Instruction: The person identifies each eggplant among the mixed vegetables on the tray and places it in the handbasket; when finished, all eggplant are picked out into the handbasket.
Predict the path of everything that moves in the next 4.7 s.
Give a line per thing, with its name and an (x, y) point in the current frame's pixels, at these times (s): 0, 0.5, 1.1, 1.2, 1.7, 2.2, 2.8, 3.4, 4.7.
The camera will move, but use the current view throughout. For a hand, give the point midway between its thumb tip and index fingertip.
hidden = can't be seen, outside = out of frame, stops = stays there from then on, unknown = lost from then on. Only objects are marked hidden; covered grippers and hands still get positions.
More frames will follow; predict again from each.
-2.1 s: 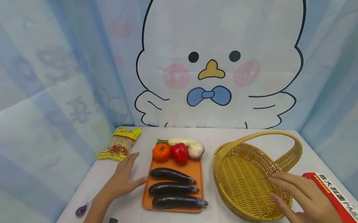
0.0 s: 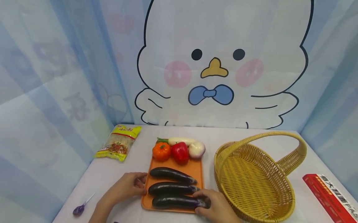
dark purple eggplant: (179, 202) (178, 202) (179, 202) (180, 201) (188, 200) (206, 202) (222, 190) (239, 182) (239, 177)
right hand: (194, 203) (194, 202) (192, 198) (193, 198) (202, 195) (221, 190) (238, 172) (247, 161) (239, 157)

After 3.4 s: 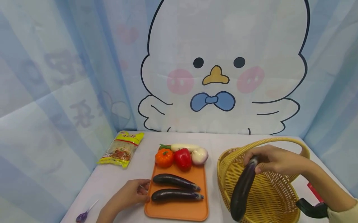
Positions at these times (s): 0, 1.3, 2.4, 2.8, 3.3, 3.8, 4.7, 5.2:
dark purple eggplant: (243, 188) (243, 183) (236, 186) (236, 187) (236, 188) stops
right hand: (250, 167) (242, 163) (234, 165) (233, 167) (233, 169) (233, 169) (234, 164) (240, 181)

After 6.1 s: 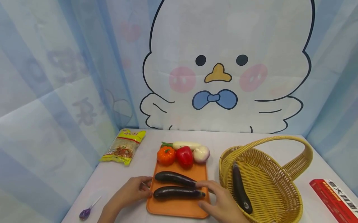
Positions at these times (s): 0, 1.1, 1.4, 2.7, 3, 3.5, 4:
dark purple eggplant: (178, 192) (178, 192) (178, 192) (182, 192) (182, 193) (184, 195) (196, 199)
right hand: (197, 192) (194, 194) (193, 193) (197, 186) (197, 187) (200, 188) (212, 188)

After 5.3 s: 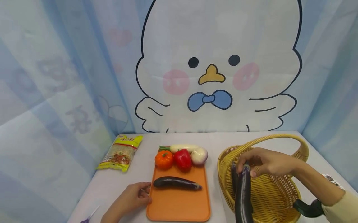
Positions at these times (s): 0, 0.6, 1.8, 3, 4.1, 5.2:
dark purple eggplant: (243, 198) (250, 195) (254, 191) (252, 188) (248, 188) (247, 188)
right hand: (244, 172) (248, 168) (249, 163) (250, 165) (242, 167) (240, 162)

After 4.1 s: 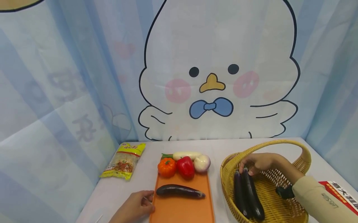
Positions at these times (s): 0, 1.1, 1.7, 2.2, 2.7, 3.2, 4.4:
right hand: (245, 173) (243, 168) (238, 196) (207, 199) (195, 195) (195, 191) (196, 194)

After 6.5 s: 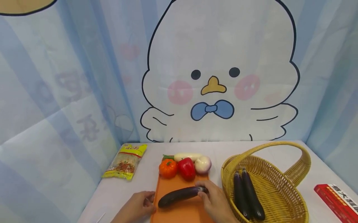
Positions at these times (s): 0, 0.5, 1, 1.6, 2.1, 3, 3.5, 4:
dark purple eggplant: (182, 194) (184, 202) (203, 208) (223, 209) (242, 207) (255, 198) (259, 195) (262, 197)
right hand: (198, 187) (201, 190) (213, 193) (229, 191) (245, 184) (250, 170) (254, 168) (256, 169)

